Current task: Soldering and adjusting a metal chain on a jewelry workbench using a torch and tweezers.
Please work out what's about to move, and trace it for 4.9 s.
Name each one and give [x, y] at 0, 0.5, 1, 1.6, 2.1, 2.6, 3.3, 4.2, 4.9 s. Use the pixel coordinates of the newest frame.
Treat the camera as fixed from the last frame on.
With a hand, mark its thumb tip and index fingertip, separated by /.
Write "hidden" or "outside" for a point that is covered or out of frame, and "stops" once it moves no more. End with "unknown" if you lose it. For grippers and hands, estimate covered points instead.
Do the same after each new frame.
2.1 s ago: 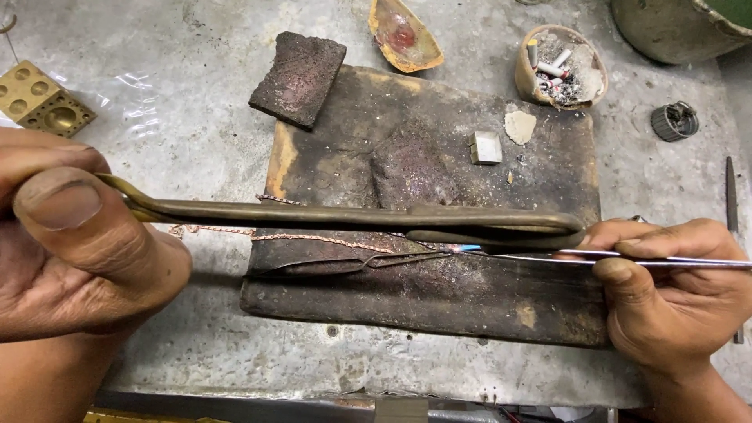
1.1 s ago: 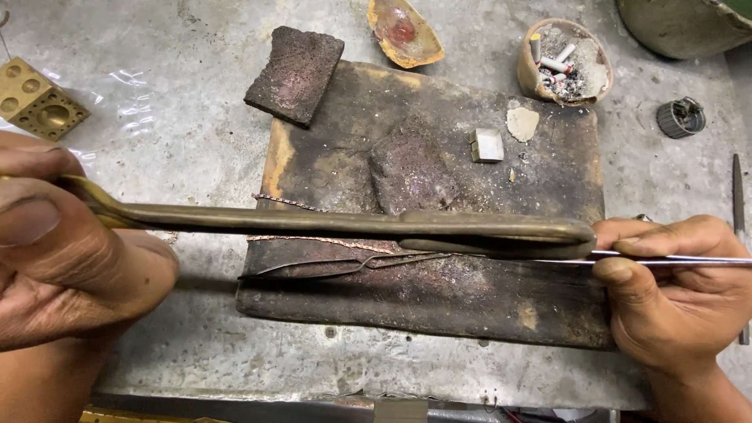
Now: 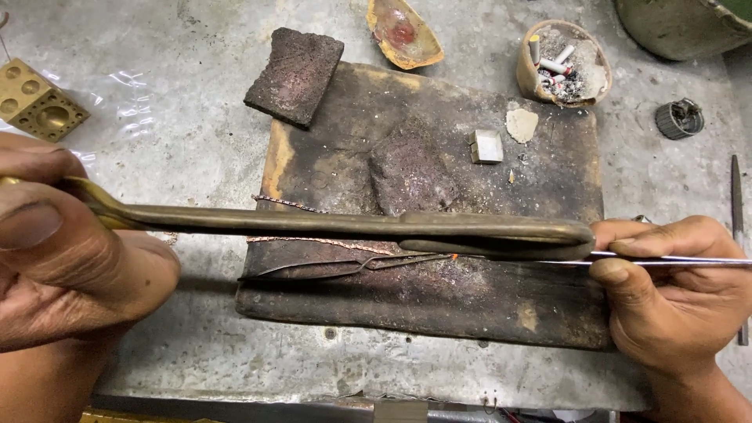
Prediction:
brass gas torch: [317, 222] [318, 224] [319, 224] [320, 227] [320, 227] [319, 228] [320, 200] [320, 225] [321, 223]
left hand: [35, 205]/[58, 196] [41, 201]/[55, 200] [41, 200]/[47, 193] [36, 189]/[67, 193] [37, 186]/[64, 194] [62, 185]/[51, 212] [32, 169]/[83, 163] [34, 180]/[85, 184] [34, 177]/[83, 183]

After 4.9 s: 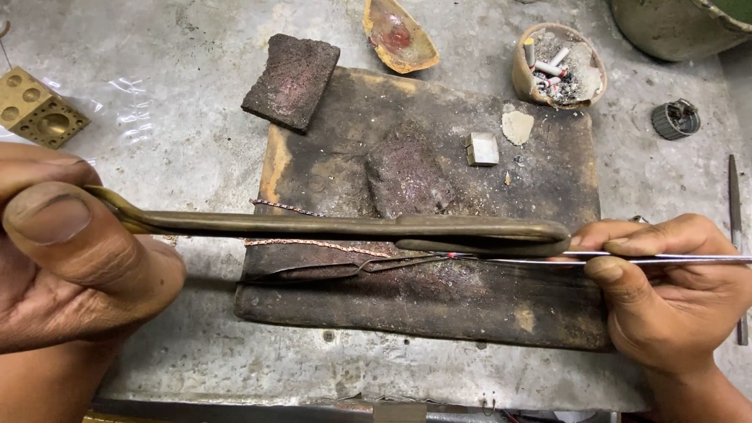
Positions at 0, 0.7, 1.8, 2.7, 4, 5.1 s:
brass gas torch: [317, 227] [316, 224] outside outside outside outside
long silver tweezers: [618, 258] [617, 258] [614, 219] [712, 191] [609, 252] [609, 252]
dark cross-locking tweezers: [356, 268] [356, 268] [356, 268] [356, 268] [348, 266] [465, 289]
red lighter: hidden hidden hidden hidden [693, 296] [698, 279]
right hand: [602, 257]/[626, 255] [602, 258]/[628, 254] [625, 223]/[651, 216] [711, 196]/outside [663, 278]/[658, 268] [692, 268]/[697, 267]

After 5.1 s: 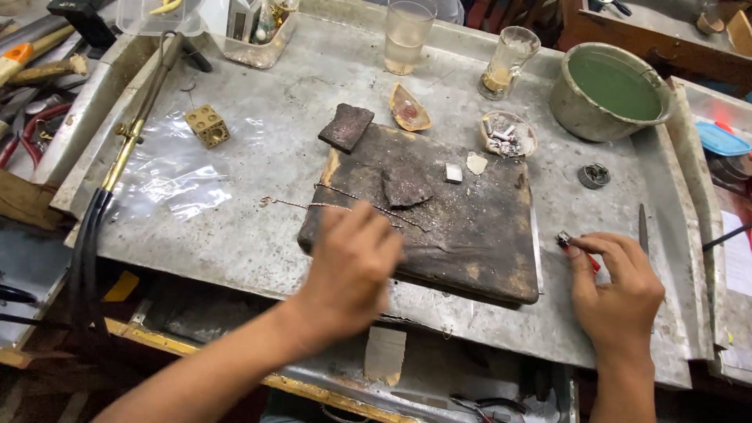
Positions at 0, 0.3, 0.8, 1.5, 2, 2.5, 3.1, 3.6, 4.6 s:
dark cross-locking tweezers: [437, 247] [455, 253] stops
blackened metal chain: [364, 201] [364, 201] [371, 207] [412, 155] [579, 25] [630, 44] [618, 86] [604, 132] [500, 249]
left hand: [362, 251]/[381, 265] [381, 241]/[393, 244] [324, 191]/[326, 183] [428, 120]/[425, 124] outside outside [614, 31]/[638, 35] [666, 67]/[674, 54] [539, 204]/[529, 201]
right hand: [576, 246]/[577, 244] [585, 249]/[585, 246] [586, 249]/[586, 246] [593, 253]/[595, 249] [605, 261]/[605, 251] [611, 258]/[610, 249] [606, 258]/[604, 249] [615, 256]/[617, 250] [497, 315]/[505, 261]

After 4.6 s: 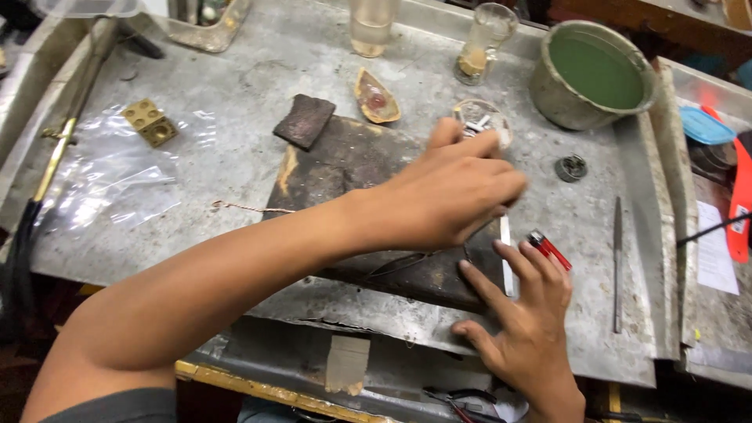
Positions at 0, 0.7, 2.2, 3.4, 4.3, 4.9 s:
blackened metal chain: [468, 250] [472, 252] [472, 252] [472, 252] [479, 250] [508, 244]
copper-colored twisted chain: [264, 210] [304, 215] outside hidden [264, 233] [231, 211]
left hand: [504, 209]/[493, 207] [282, 217]/[282, 210] outside outside [233, 205]/[227, 206] [232, 269]/[220, 254]
right hand: [458, 325]/[470, 267] [503, 301]/[514, 264] [567, 297]/[548, 286] [543, 288]/[542, 276] [497, 266]/[489, 268] [536, 234]/[540, 235]

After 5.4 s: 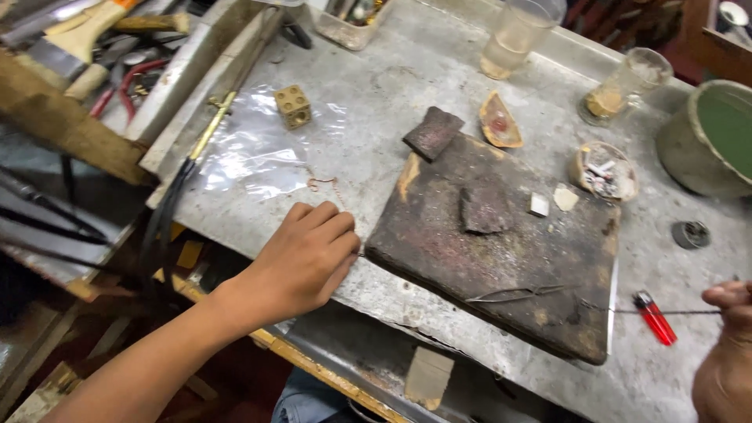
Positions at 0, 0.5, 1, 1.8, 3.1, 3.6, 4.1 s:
blackened metal chain: [658, 311] [659, 367] outside hidden outside outside outside
metal-lined drawer with yellow edge: [388, 358] [388, 358] [395, 374] [353, 386] [369, 399] stops
left hand: [352, 257]/[348, 254] [701, 413]/[717, 328] outside/[577, 409] outside outside outside outside
right hand: [734, 297]/[718, 300] [705, 353]/[723, 364] outside outside outside outside outside

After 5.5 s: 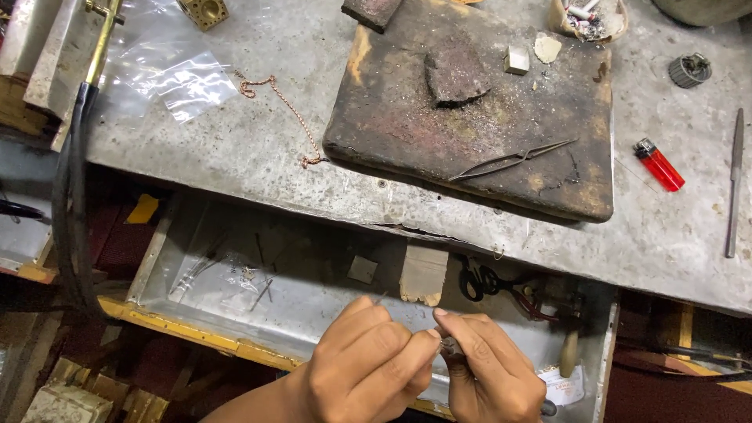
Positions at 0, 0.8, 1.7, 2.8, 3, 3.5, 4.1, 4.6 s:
blackened metal chain: [443, 342] [446, 364] [444, 352] [438, 337] [435, 332] [432, 342] [431, 325] [471, 364]
small red-handled pliers: [458, 357] [458, 374] [455, 364] [450, 347] [449, 341] [446, 354] [466, 353] [497, 393]
left hand: [428, 350]/[431, 337] [432, 369]/[439, 355] [431, 366]/[436, 348] [429, 336]/[429, 342] [428, 333]/[428, 333] [424, 339]/[425, 338] [423, 323]/[431, 320] [467, 362]/[471, 366]
right hand: [438, 335]/[437, 313] [431, 359]/[423, 342] [433, 342]/[428, 322] [440, 322]/[442, 304] [443, 322]/[443, 301] [433, 343]/[427, 336] [444, 344]/[439, 309] [481, 371]/[481, 366]

